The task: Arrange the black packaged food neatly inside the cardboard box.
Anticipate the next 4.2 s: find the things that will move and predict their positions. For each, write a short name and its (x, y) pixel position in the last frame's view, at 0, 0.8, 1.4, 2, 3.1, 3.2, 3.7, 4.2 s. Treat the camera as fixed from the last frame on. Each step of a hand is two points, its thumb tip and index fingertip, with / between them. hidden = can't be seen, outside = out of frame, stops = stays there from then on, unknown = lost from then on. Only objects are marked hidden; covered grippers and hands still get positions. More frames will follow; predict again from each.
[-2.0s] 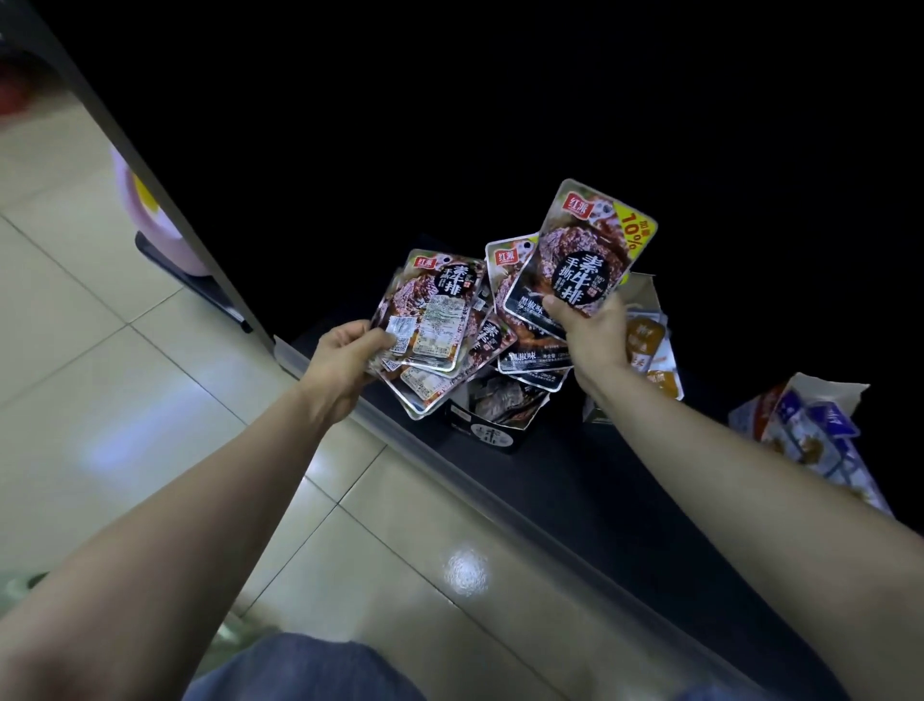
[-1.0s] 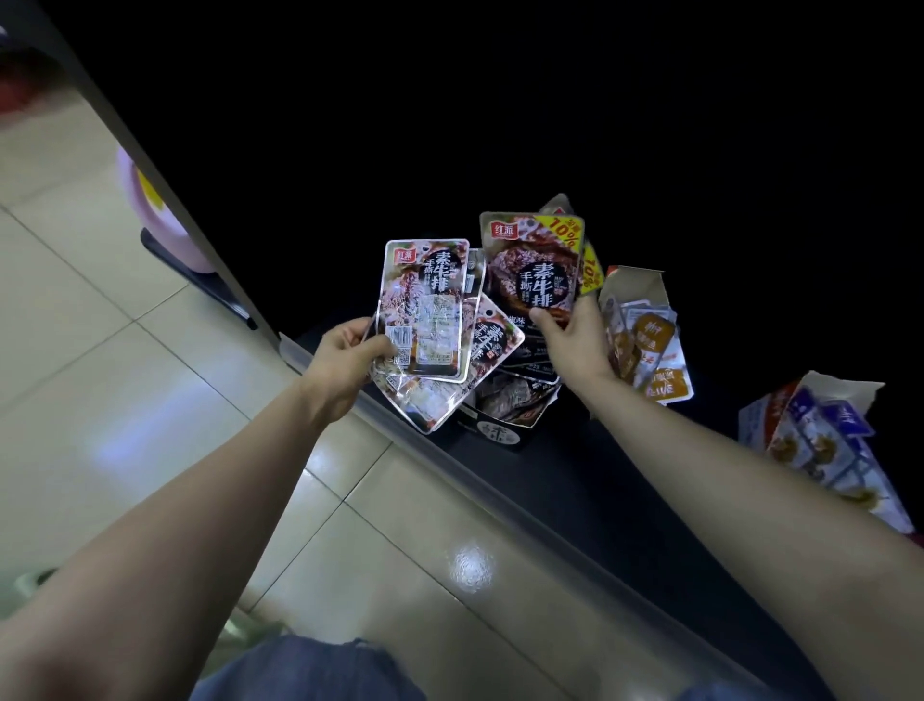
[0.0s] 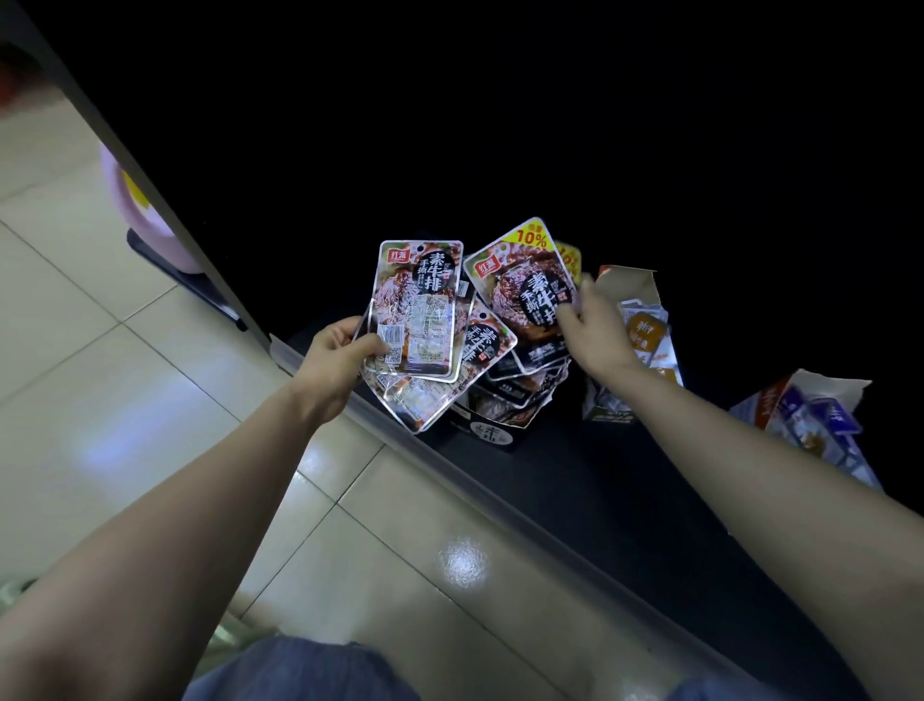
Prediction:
stack of black snack packets: (423, 327) (407, 329) (384, 338) (397, 304) (520, 339) (525, 338) (510, 299) (431, 326)
black snack packet: (525, 293) (504, 314) (500, 332) (502, 344) hidden hidden hidden hidden
left hand: (384, 351)/(391, 343) (369, 354)/(379, 344) (349, 364)/(356, 347) (359, 342)/(365, 330) (531, 360)/(496, 281) (525, 356)/(508, 279) (546, 351)/(502, 271) (431, 350)/(434, 325)
right hand: (558, 304)/(556, 302) (516, 348)/(526, 334) (496, 378)/(482, 325) (495, 307)/(484, 303) (536, 329)/(568, 293) (536, 329)/(556, 302) (538, 324)/(525, 291) (463, 341)/(501, 269)

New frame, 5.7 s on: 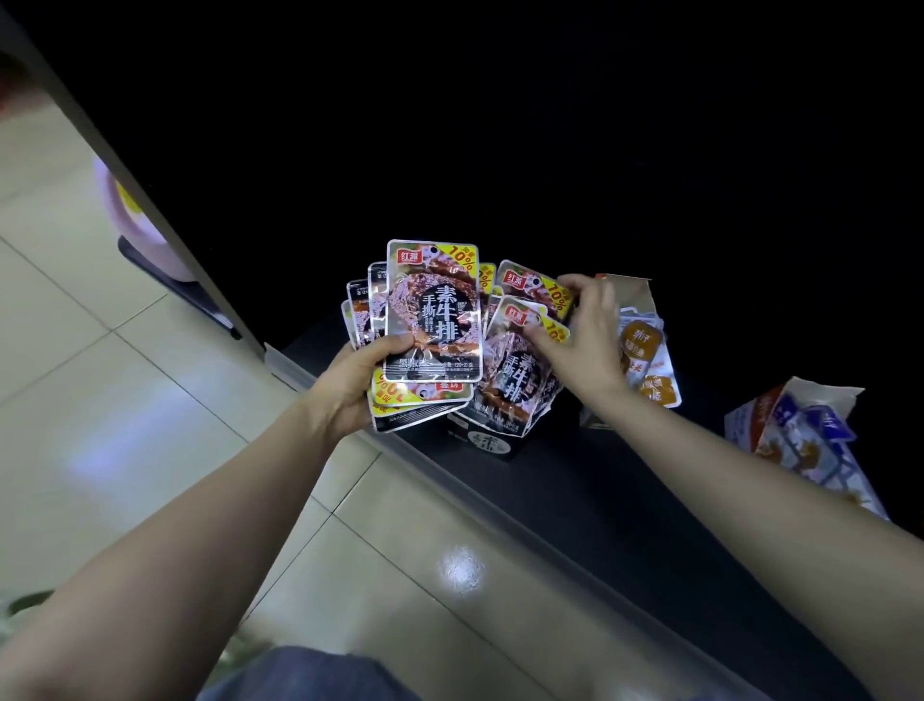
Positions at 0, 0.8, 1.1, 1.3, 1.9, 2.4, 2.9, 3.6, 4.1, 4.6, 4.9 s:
stack of black snack packets: (419, 335) (460, 335) (462, 333) (468, 330) (459, 365) (450, 360) (430, 324) (409, 319) (452, 316) (500, 332) (508, 329)
black snack packet: (433, 311) (526, 314) (532, 314) (552, 326) (560, 375) (537, 363) (553, 294) (508, 355) (518, 382) hidden hidden
left hand: (417, 346)/(419, 338) (479, 350)/(453, 288) (477, 340)/(455, 312) (468, 339)/(450, 310) (474, 366)/(466, 331) (464, 362)/(459, 330) (423, 325)/(409, 303) (398, 323)/(382, 304) (438, 324)/(425, 297) (480, 306)/(482, 303) (476, 318)/(478, 296)
right hand: (525, 323)/(562, 282) (525, 344)/(548, 309) (535, 345)/(553, 306) (564, 348)/(560, 302) (563, 349)/(537, 318) (538, 332)/(546, 293) (579, 306)/(586, 300) (524, 371)/(569, 381) (501, 297)/(522, 289) (511, 338)/(534, 301) (522, 334)/(556, 293)

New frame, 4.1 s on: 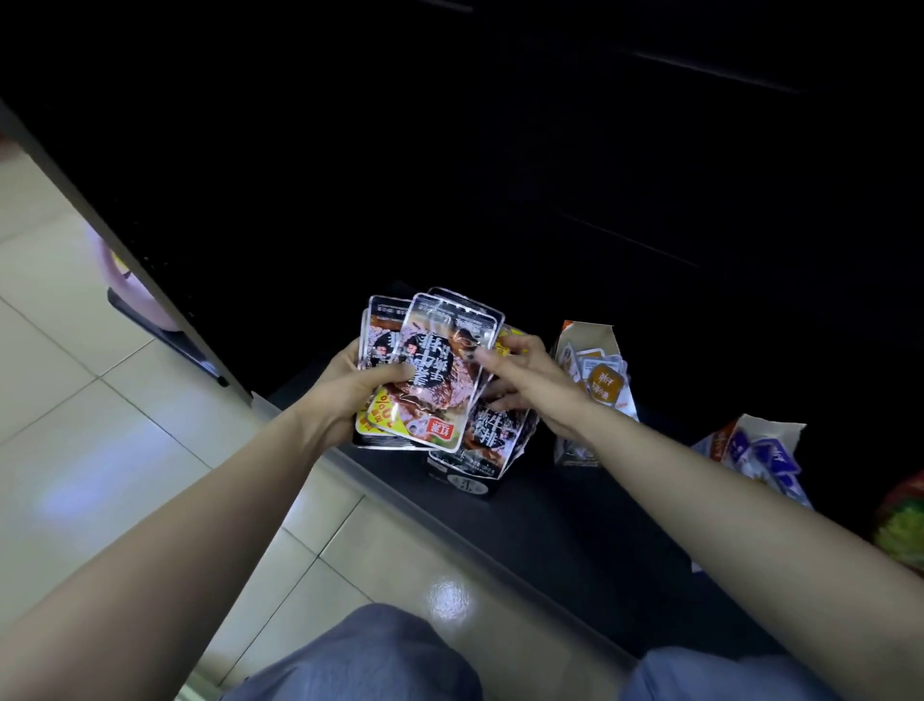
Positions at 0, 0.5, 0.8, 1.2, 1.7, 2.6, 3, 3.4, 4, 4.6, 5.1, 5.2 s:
stack of black snack packets: (429, 370) (474, 383) (481, 380) (441, 386) (405, 377) (394, 392) (393, 391) (386, 396) (382, 399) (350, 401) (428, 430) (438, 416)
small bunch of black snack packets: hidden hidden hidden (497, 382) (534, 387) (496, 404) (505, 398) (480, 399) (479, 412) (479, 423) hidden hidden
black snack packet: hidden hidden hidden (427, 393) (394, 385) (384, 401) (382, 398) (377, 405) (373, 406) (337, 410) (416, 433) (428, 421)
left hand: (416, 379)/(404, 351) (454, 361)/(457, 356) (451, 371)/(453, 350) (460, 370)/(458, 374) (400, 373)/(394, 359) (392, 387)/(389, 373) (393, 386)/(390, 369) (383, 390)/(379, 376) (377, 395)/(377, 377) (345, 398)/(346, 381) (434, 426)/(429, 398) (437, 404)/(432, 392)
right hand: (472, 357)/(494, 341) (483, 391)/(506, 351) (493, 386)/(525, 344) (498, 392)/(507, 371) (538, 393)/(531, 366) (496, 394)/(549, 338) (509, 389)/(538, 344) (486, 383)/(509, 356) (484, 472)/(486, 419) (478, 433)/(471, 407) (464, 414)/(504, 364) (473, 405)/(505, 363)

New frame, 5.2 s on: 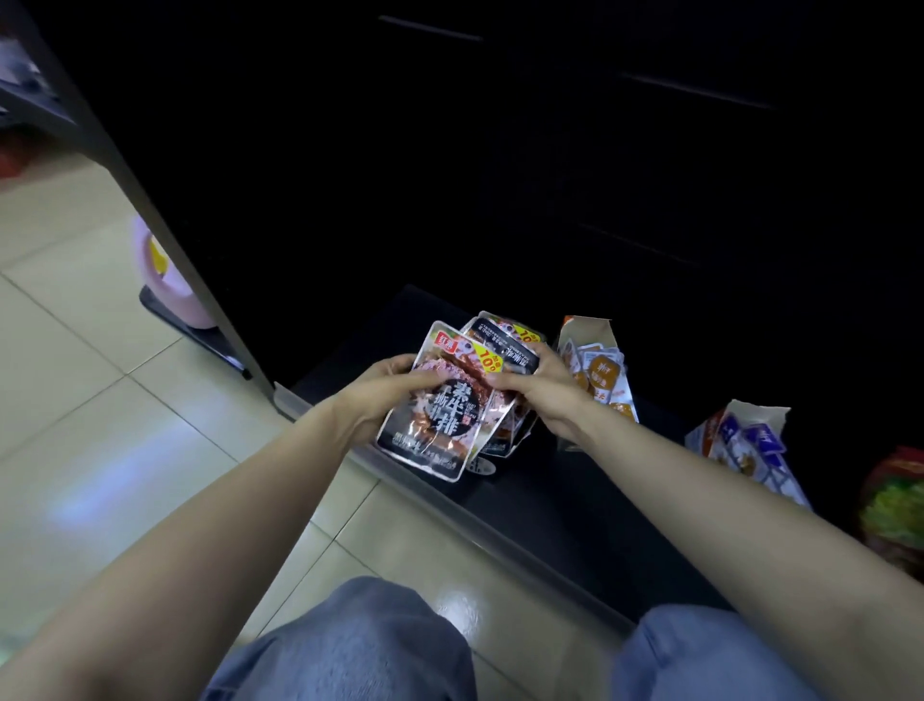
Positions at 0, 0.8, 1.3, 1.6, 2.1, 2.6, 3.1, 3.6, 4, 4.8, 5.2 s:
stack of black snack packets: (450, 396) (427, 372) (405, 378) (399, 372) (450, 407) (458, 372) (461, 362) (450, 397) (460, 400) (487, 381) (487, 408)
black snack packet: (440, 402) (514, 369) (484, 406) (486, 410) (487, 420) (488, 431) hidden hidden hidden hidden hidden
left hand: (450, 381)/(445, 373) (410, 374)/(403, 367) (386, 374)/(377, 368) (380, 371)/(370, 361) (419, 358)/(424, 370) (418, 369)/(413, 339) (434, 360)/(430, 353) (435, 365)/(428, 366) (460, 372)/(459, 368) (469, 393)/(464, 361) (461, 418)/(464, 381)
right hand: (482, 385)/(510, 351) (522, 359)/(538, 346) (488, 400)/(501, 382) (504, 393)/(506, 366) (466, 395)/(477, 342) (477, 359)/(502, 334) (490, 361)/(495, 354) (506, 391)/(509, 383) (504, 347)/(488, 356) (505, 384)/(511, 369) (508, 420)/(519, 425)

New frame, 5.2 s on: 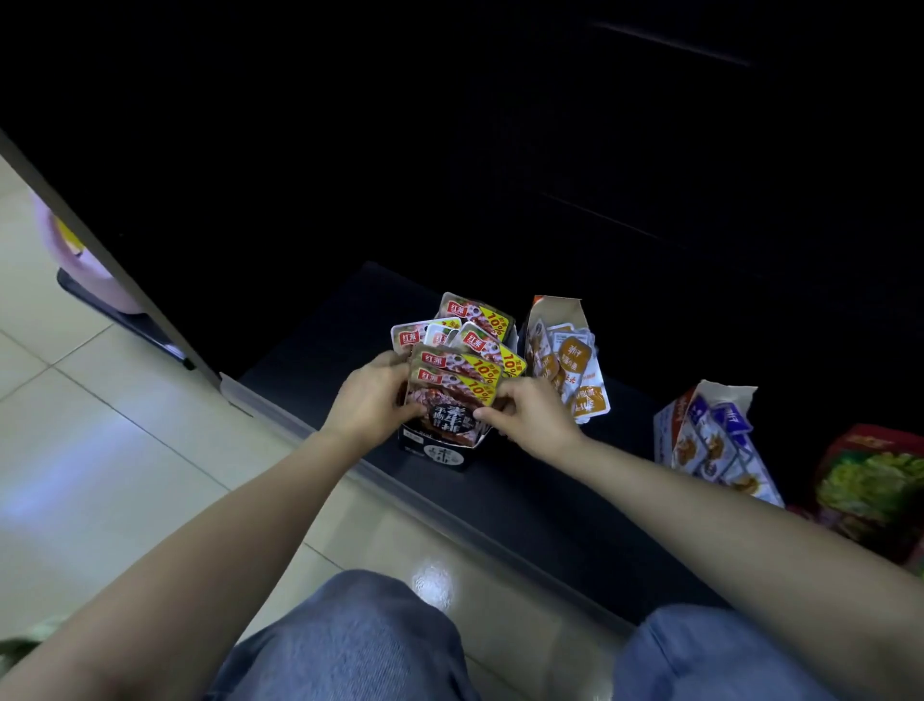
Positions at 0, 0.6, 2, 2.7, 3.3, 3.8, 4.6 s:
left hand: (425, 408)/(428, 369) (446, 417)/(432, 351) (447, 418)/(450, 358) (447, 423)/(451, 374) (447, 425)/(456, 375) (453, 417)/(459, 341) (450, 425)/(452, 377)
right hand: (475, 410)/(486, 415) (484, 410)/(487, 369) (467, 379)/(458, 373) (490, 356)/(486, 323) (488, 333)/(494, 297) (476, 354)/(487, 353) (487, 370)/(502, 331)

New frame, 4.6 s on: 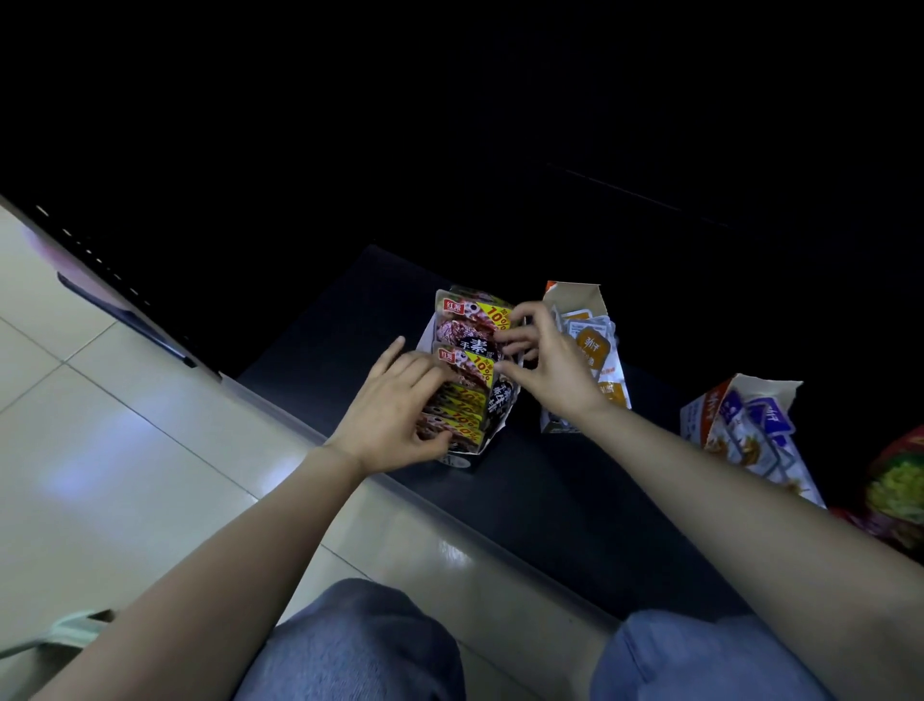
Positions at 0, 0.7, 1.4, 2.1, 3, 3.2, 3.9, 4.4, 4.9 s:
black snack packet: hidden hidden (494, 377) (508, 321) (489, 354) (499, 351) (514, 348) (490, 331) (462, 364)
left hand: (452, 433)/(454, 379) (454, 433)/(461, 376) (455, 431)/(462, 373) (460, 426)/(472, 372) (456, 428)/(465, 378) (457, 426)/(466, 376) (457, 431)/(452, 362) (456, 430)/(449, 360) (454, 432)/(440, 375)
right hand: (492, 369)/(509, 326) (477, 370)/(471, 365) (533, 350)/(529, 361) (559, 308)/(554, 305) (514, 343)/(505, 329) (516, 337)/(479, 297) (534, 287)/(536, 282) (528, 311)/(522, 302) (457, 343)/(443, 326)

